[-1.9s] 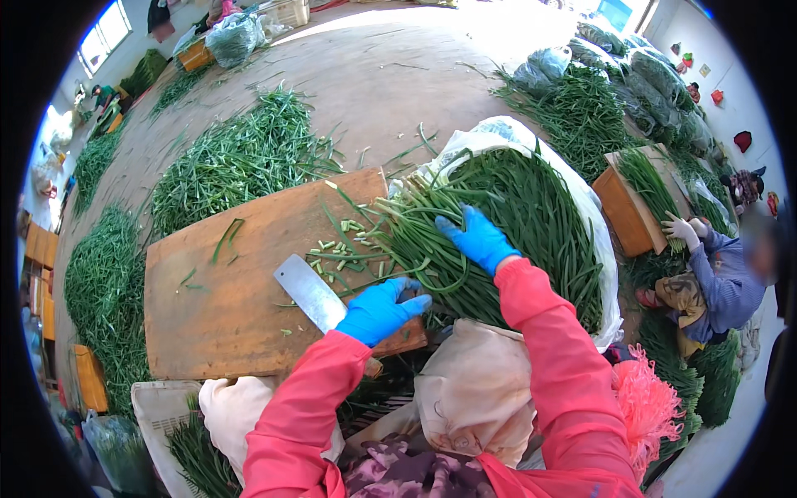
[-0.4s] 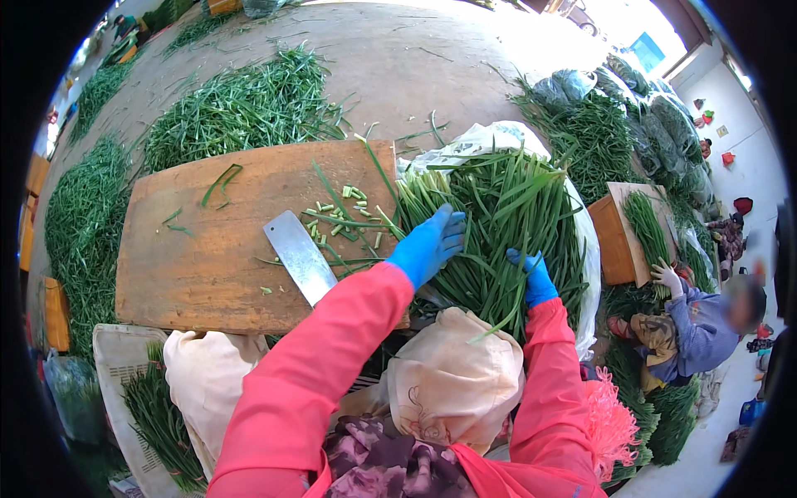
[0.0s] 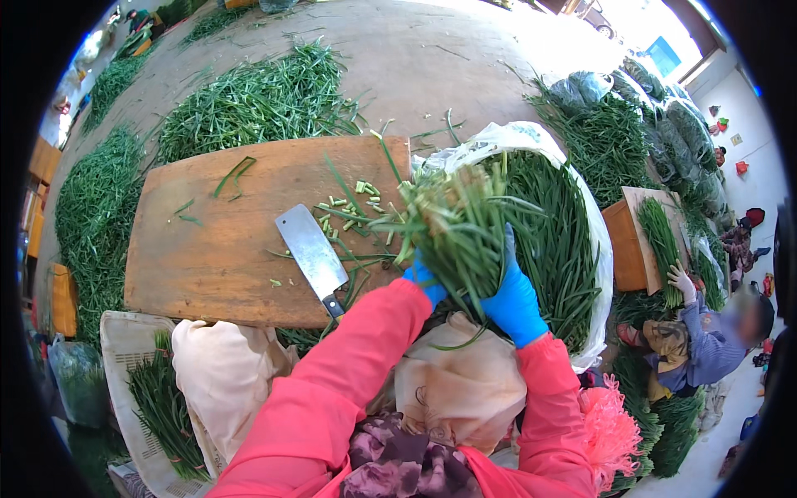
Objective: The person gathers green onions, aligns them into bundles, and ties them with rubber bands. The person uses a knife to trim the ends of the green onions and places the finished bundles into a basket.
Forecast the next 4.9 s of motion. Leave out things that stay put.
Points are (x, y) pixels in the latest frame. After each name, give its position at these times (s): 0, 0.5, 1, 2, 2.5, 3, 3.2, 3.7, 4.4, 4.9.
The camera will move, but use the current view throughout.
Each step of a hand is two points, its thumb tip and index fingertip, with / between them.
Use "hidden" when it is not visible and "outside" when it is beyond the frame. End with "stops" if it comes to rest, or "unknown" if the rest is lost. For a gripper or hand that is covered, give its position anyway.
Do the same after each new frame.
bunch of green onions: (461, 237) (431, 258) (432, 254) (261, 273) (245, 281) (285, 270) (303, 275) (212, 179) (176, 242) (211, 268)
left hand: (439, 234)/(461, 232) (408, 232)/(437, 230) (378, 227)/(408, 229) (197, 321)/(224, 293) (165, 319)/(157, 299) (284, 305)/(242, 249) (294, 362)/(267, 293) (203, 277)/(162, 170) (131, 282)/(145, 266) (228, 268)/(193, 205)
right hand: (468, 293)/(512, 230) (461, 319)/(484, 259) (451, 320)/(490, 251) (269, 275)/(242, 270) (349, 294)/(324, 257) (305, 302)/(320, 281) (305, 328)/(314, 299) (220, 293)/(218, 233) (137, 252)/(128, 239) (172, 303)/(181, 303)

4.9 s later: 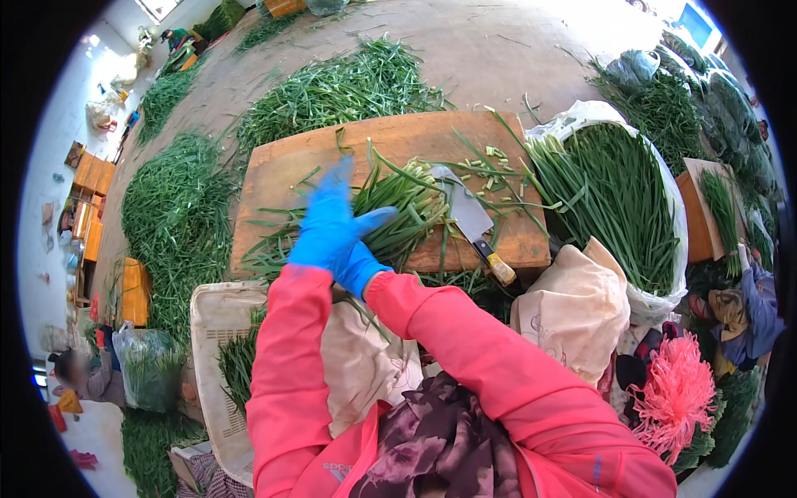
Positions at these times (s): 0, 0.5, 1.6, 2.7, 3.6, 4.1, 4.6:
bunch of green onions: (359, 218) (337, 229) (333, 233) (330, 236) (336, 220) (334, 236) (332, 267)
cleaver with wooden handle: (471, 220) (471, 220) (458, 199) (435, 197) (477, 181) stops
left hand: (388, 211)/(346, 157) (426, 224)/(406, 159) (428, 229)/(403, 167) (431, 225)/(409, 185) (429, 231)/(434, 182) (402, 310)/(420, 309) (327, 270)/(350, 253)
right hand: (300, 259)/(308, 261) (396, 298)/(383, 280) (470, 270)/(478, 236) (446, 238)/(454, 229) (505, 221)/(507, 201) (356, 149)/(365, 117) (344, 282)/(354, 228)

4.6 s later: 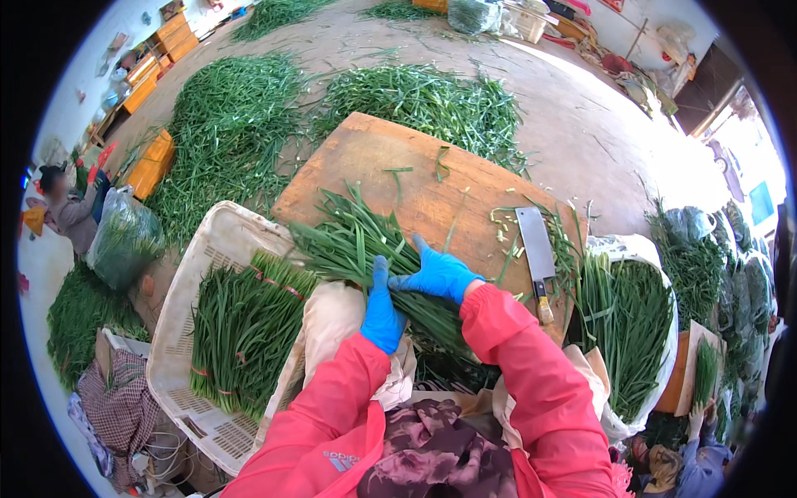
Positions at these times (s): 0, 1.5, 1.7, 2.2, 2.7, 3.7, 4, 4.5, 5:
bunch of green onions: (384, 264) (542, 210) (491, 213) (373, 162) (411, 228) (398, 179) (382, 152) (383, 225) (318, 289)
left hand: (377, 264)/(403, 261) (517, 217)/(523, 188) (501, 142)/(502, 143) (297, 58)/(313, 66) (322, 79)/(391, 16) (332, 96)/(345, 95) (316, 90)/(322, 85) (284, 155)/(301, 153) (214, 226)/(234, 227)
right hand: (391, 284)/(416, 240) (513, 270)/(608, 202) (478, 329)/(530, 254) (487, 362)/(491, 359) (473, 319)/(487, 289) (462, 334)/(443, 341) (474, 383)/(477, 378) (451, 310)/(421, 319) (438, 362)/(441, 335)

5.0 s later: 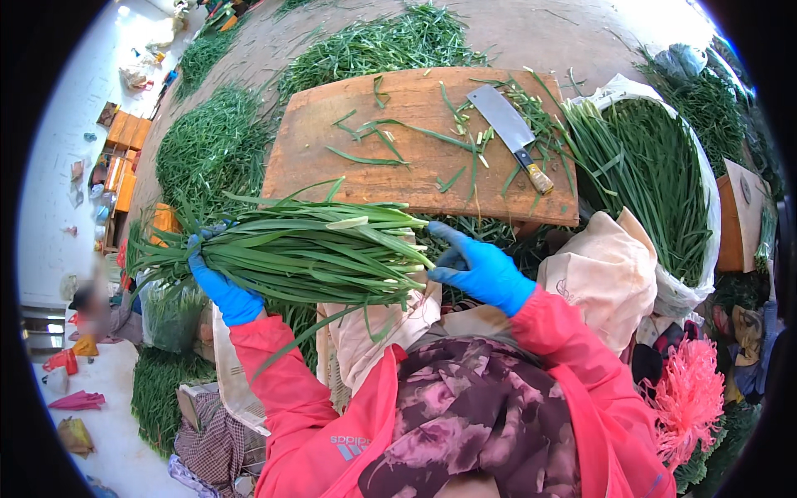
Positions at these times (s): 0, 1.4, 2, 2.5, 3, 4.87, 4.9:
bunch of green onions: (296, 249) (296, 276) (293, 294) (297, 305) (298, 304) (317, 288) (317, 288)
left hand: (193, 240)/(207, 232) (209, 290)/(210, 274) (193, 317)/(176, 276) (191, 335)/(170, 298) (197, 327)/(181, 289) (235, 294)/(242, 290) (239, 294)/(247, 288)
right hand: (438, 272)/(432, 244) (387, 292)/(386, 280) (383, 211)/(347, 190) (397, 255)/(387, 230) (384, 242)/(372, 227) (457, 210)/(444, 211) (467, 206)/(452, 212)

